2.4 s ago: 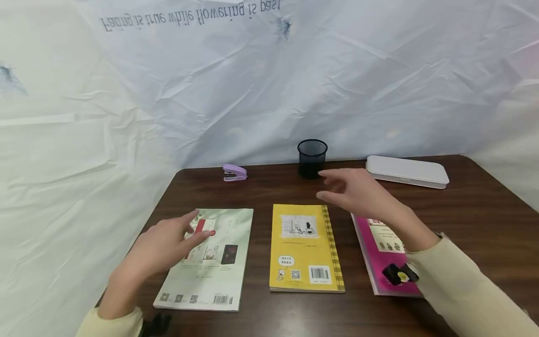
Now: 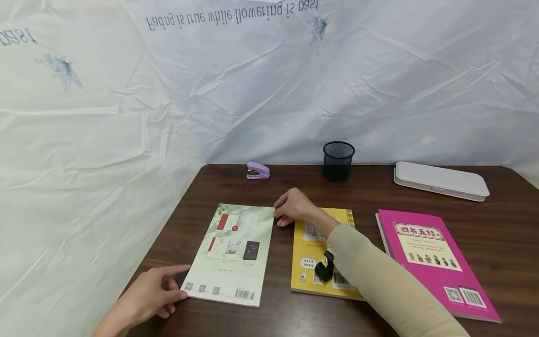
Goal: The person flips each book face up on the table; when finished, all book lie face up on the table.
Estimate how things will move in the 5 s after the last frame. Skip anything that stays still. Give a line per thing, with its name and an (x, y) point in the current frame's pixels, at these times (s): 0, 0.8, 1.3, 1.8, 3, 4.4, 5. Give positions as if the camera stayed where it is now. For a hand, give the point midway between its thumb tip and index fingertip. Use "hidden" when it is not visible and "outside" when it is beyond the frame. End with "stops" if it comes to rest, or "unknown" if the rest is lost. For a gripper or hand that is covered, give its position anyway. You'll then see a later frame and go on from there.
white and pale green book: (233, 251) (233, 251) (234, 251) (234, 251) (225, 241) (226, 227) (228, 210)
left hand: (187, 283) (187, 285) (188, 285) (188, 285) (191, 287) (179, 261) (177, 251)
right hand: (273, 213) (274, 211) (273, 209) (272, 207) (271, 204) (275, 185) (281, 176)

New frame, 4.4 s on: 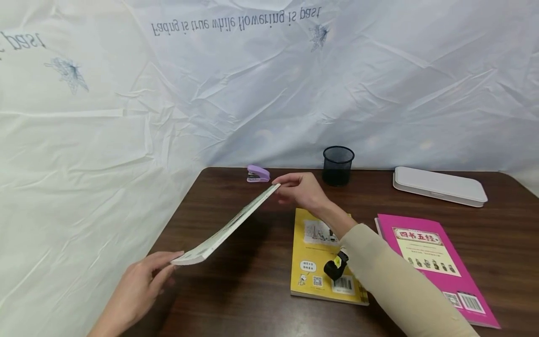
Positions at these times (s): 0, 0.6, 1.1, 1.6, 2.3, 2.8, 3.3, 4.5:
white and pale green book: (227, 229) (229, 212) (228, 211) (230, 212) (241, 208) (248, 211) (254, 222) (255, 238)
left hand: (179, 263) (178, 253) (172, 238) (176, 239) (187, 235) (196, 236) (203, 249) (208, 269)
right hand: (276, 188) (281, 179) (281, 176) (284, 171) (292, 166) (296, 178) (297, 191) (292, 209)

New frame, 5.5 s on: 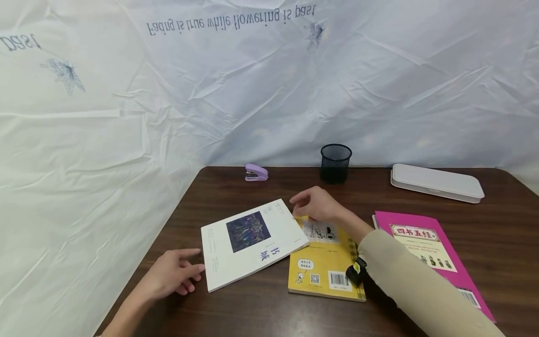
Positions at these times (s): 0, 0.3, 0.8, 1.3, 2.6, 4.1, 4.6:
white and pale green book: (253, 242) (253, 242) (253, 242) (252, 242) (240, 241) (235, 242) (234, 242)
left hand: (200, 261) (196, 247) (200, 236) (202, 237) (189, 255) (184, 269) (186, 274)
right hand: (294, 209) (296, 218) (302, 233) (303, 238) (293, 221) (285, 216) (278, 219)

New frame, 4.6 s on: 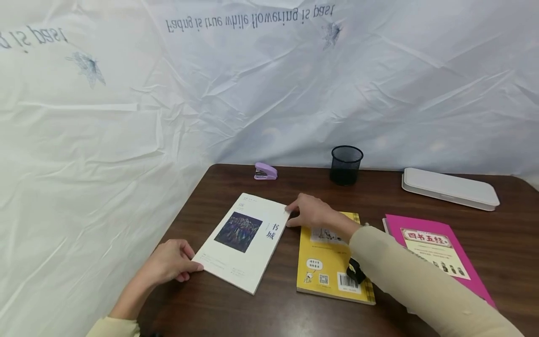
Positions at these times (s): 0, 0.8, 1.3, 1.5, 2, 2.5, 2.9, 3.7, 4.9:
white and pale green book: (244, 239) (252, 230) (252, 224) (252, 221) (253, 216) (253, 212) stops
left hand: (196, 268) (215, 251) (218, 246) (219, 243) (220, 237) (220, 233) (220, 232) (220, 231) (230, 228)
right hand: (287, 219) (290, 211) (287, 214) (286, 212) (285, 210) (285, 207) (284, 206) (285, 206) (292, 192)

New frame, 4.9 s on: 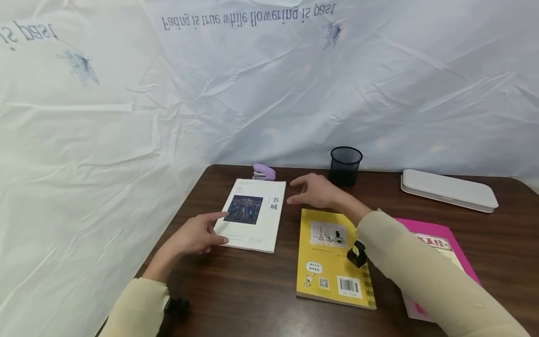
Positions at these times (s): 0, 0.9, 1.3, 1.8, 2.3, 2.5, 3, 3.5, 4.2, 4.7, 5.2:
yellow book: (333, 255) (333, 255) (333, 255) (332, 254) (332, 251) (333, 251) (335, 252) (335, 252) (333, 250) (329, 245) (328, 236)
left hand: (227, 229) (304, 268) (309, 280) (309, 279) (307, 275) (307, 273) (306, 272) (305, 273) (304, 275) (304, 275) (303, 269)
right hand: (291, 194) (355, 208) (360, 222) (360, 223) (367, 216) (367, 215) (370, 217) (371, 217) (372, 217) (372, 215) (374, 208)

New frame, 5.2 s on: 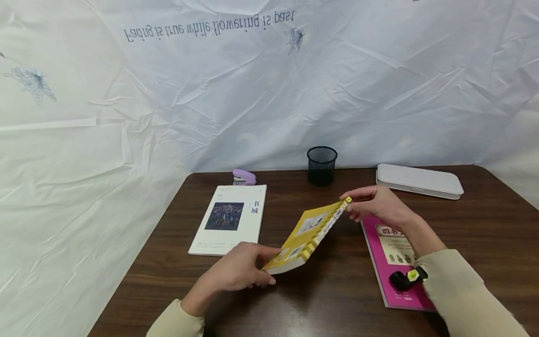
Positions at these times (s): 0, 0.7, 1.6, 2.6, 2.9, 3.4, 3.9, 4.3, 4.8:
yellow book: (307, 235) (306, 216) (305, 211) (298, 212) (298, 215) (298, 224) (296, 233) (297, 239) (297, 239)
left hand: (282, 270) (270, 248) (262, 217) (258, 222) (257, 226) (255, 235) (256, 243) (257, 248) (246, 240)
right hand: (348, 204) (351, 193) (355, 183) (345, 191) (343, 196) (341, 204) (336, 214) (334, 220) (338, 219)

